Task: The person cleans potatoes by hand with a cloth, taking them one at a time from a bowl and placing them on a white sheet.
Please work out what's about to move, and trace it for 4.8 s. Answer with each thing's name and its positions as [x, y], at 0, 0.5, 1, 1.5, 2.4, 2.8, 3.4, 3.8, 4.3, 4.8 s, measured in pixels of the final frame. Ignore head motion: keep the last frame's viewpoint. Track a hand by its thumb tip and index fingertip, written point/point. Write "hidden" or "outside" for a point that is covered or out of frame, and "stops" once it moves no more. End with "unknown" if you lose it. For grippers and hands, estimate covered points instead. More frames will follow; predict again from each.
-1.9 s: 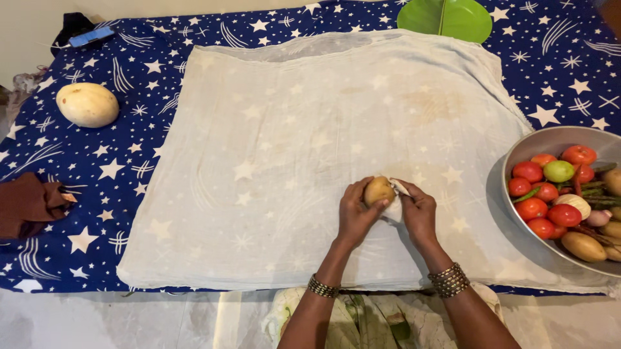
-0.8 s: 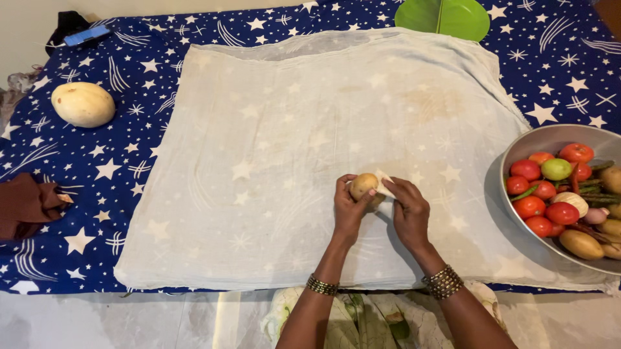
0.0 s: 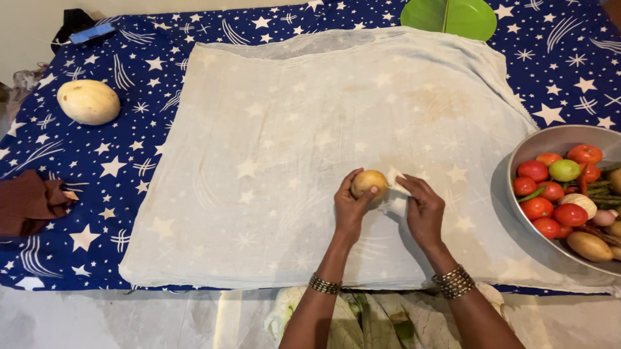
large potato with a ring mark: [369, 184] [353, 177] [377, 185] [372, 183] [366, 182] [367, 182] [362, 181] stops
small white wiping cloth: [395, 189] [359, 206] [402, 182] [397, 193] [379, 188] [388, 188] [390, 183] [382, 187] [391, 181] [396, 180]
left hand: [375, 187]/[363, 169] [351, 178]/[344, 167] [382, 191]/[365, 173] [376, 187]/[364, 170] [361, 181]/[363, 170] [372, 188]/[364, 172] [356, 181]/[367, 176] [353, 180]/[370, 181] [348, 179]/[371, 181] [367, 188]/[357, 176]
right hand: [411, 197]/[397, 178] [373, 219]/[360, 206] [410, 190]/[404, 173] [398, 193]/[401, 181] [398, 198]/[388, 183] [401, 199]/[389, 185] [400, 196]/[390, 181] [387, 199]/[382, 184] [396, 192]/[392, 180] [401, 190]/[399, 180]

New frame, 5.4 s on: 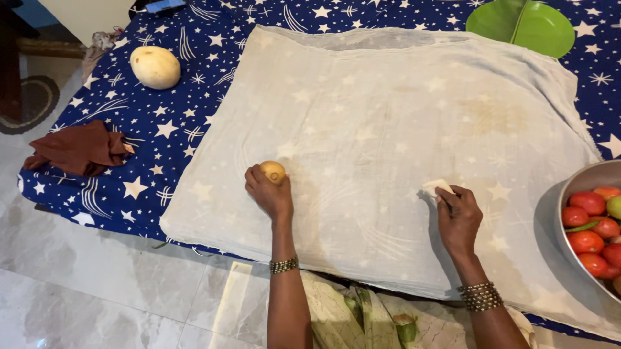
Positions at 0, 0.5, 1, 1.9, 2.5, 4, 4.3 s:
small oval potato: outside outside hidden hidden [500, 196] [412, 181] [418, 187]
small white wiping cloth: [436, 189] [419, 193] [420, 196] [422, 195] [430, 184] [417, 184] [434, 196]
left hand: [288, 178]/[260, 166] [366, 179]/[349, 165] outside outside [483, 213]/[491, 179] [411, 193]/[406, 174] [420, 195]/[412, 176]
right hand: [439, 199]/[438, 188] [426, 203]/[423, 193] [420, 208]/[421, 197] [425, 210]/[423, 195] [441, 190]/[441, 177] [420, 199]/[420, 183] [436, 191]/[437, 177]

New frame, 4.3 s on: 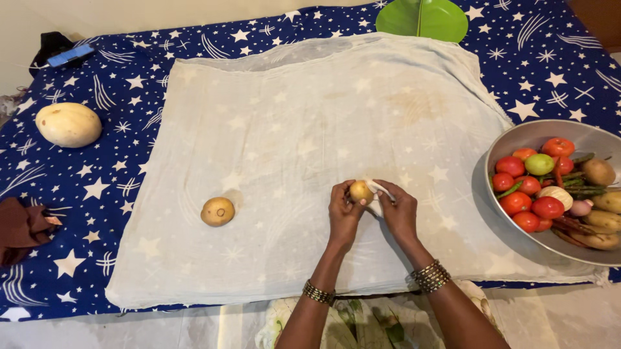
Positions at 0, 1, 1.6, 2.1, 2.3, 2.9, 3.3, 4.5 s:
small white wiping cloth: [377, 197] [363, 187] [361, 194] [376, 186] [358, 191] [370, 187] [373, 186] [382, 189]
left hand: [365, 199]/[354, 182] [358, 192]/[348, 176] [353, 189]/[347, 184] [366, 197]/[366, 182] [349, 189]/[361, 183] [348, 188]/[362, 182] [352, 189]/[366, 183] [353, 189]/[371, 189]
right hand: [378, 191]/[376, 179] [374, 199]/[366, 184] [372, 200]/[363, 185] [384, 193]/[377, 178] [373, 203]/[362, 187] [382, 196]/[373, 180] [384, 196]/[376, 180] [389, 194]/[381, 181]

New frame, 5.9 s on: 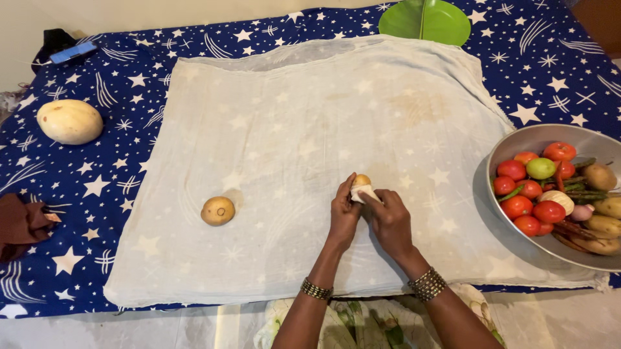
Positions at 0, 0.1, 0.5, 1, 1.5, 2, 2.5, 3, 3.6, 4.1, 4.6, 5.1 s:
small oval potato: [361, 184] [362, 184] [370, 196] [355, 183] [367, 190] [360, 187] [372, 196] [354, 183] [359, 184] [373, 192] [355, 184] [355, 189]
small white wiping cloth: [364, 195] [365, 195] [379, 188] [369, 198] [379, 193] [376, 196] [381, 189] [365, 191] [370, 191] [380, 186] [368, 190] [367, 197]
left hand: [363, 202]/[356, 174] [364, 203]/[358, 174] [374, 210]/[372, 182] [363, 198]/[352, 172] [371, 203]/[364, 175] [361, 195]/[354, 175] [370, 198]/[367, 180] [360, 191]/[352, 173] [362, 195]/[354, 172] [372, 207]/[371, 178] [362, 193]/[351, 172] [361, 190]/[353, 182]
right hand: [370, 206]/[363, 190] [370, 208]/[363, 192] [390, 194]/[381, 180] [375, 199]/[370, 183] [387, 194]/[380, 178] [382, 195]/[377, 181] [386, 194]/[379, 178] [373, 203]/[363, 184] [379, 199]/[371, 180] [389, 195]/[383, 177] [374, 201]/[366, 183] [377, 200]/[369, 181]

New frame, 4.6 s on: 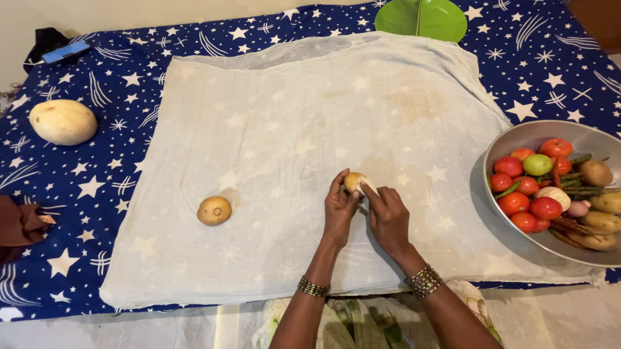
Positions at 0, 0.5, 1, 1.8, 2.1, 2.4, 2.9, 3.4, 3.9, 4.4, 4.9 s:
small oval potato: [354, 182] [354, 188] [365, 187] [366, 187] [354, 182] [366, 189] [349, 183] [356, 188] [357, 190] [354, 191] [329, 178]
small white wiping cloth: [367, 189] [366, 196] [377, 196] [379, 195] [361, 192] [380, 194] [364, 201] [371, 191] [355, 193] [374, 202] [366, 203]
left hand: [361, 192]/[350, 170] [360, 189]/[351, 181] [368, 196]/[362, 176] [364, 190]/[362, 180] [354, 186]/[352, 187] [362, 190]/[360, 189] [356, 188]/[344, 169] [350, 185]/[363, 187] [341, 183]/[364, 193] [337, 182]/[362, 196] [321, 177]/[326, 175]
right hand: [373, 200]/[364, 182] [376, 199]/[368, 180] [384, 193]/[380, 175] [384, 191]/[380, 176] [369, 205]/[360, 186] [383, 194]/[380, 178] [373, 200]/[367, 185] [379, 197]/[374, 186] [368, 202]/[361, 193] [382, 197]/[375, 187] [374, 204]/[366, 193]

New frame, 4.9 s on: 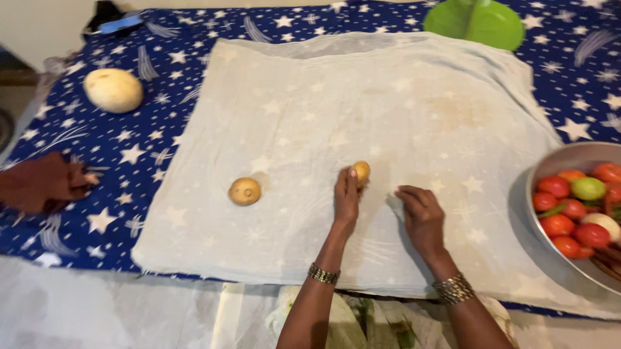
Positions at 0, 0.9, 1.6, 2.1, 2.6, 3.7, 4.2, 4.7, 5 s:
small oval potato: [360, 174] [257, 172] [266, 166] stops
elongated potato: outside outside outside outside outside [583, 169] [354, 195] [380, 186] [381, 178]
small white wiping cloth: [396, 202] [391, 208] [388, 209] [386, 203] hidden [386, 202] [397, 197] [399, 179] [378, 183]
left hand: [351, 171]/[357, 169] [264, 174]/[247, 164] [273, 174]/[254, 172] [271, 179]/[271, 160] [520, 230]/[532, 213] [582, 177]/[576, 150] [360, 201]/[347, 184] [386, 202]/[378, 172] [379, 199]/[378, 170]
right hand: [404, 203]/[398, 192] [398, 206]/[391, 197] [395, 209]/[388, 199] [394, 211]/[387, 203] [390, 214]/[380, 208] [393, 203]/[395, 194] [403, 199]/[402, 186] [408, 187]/[408, 173] [390, 198]/[386, 184]

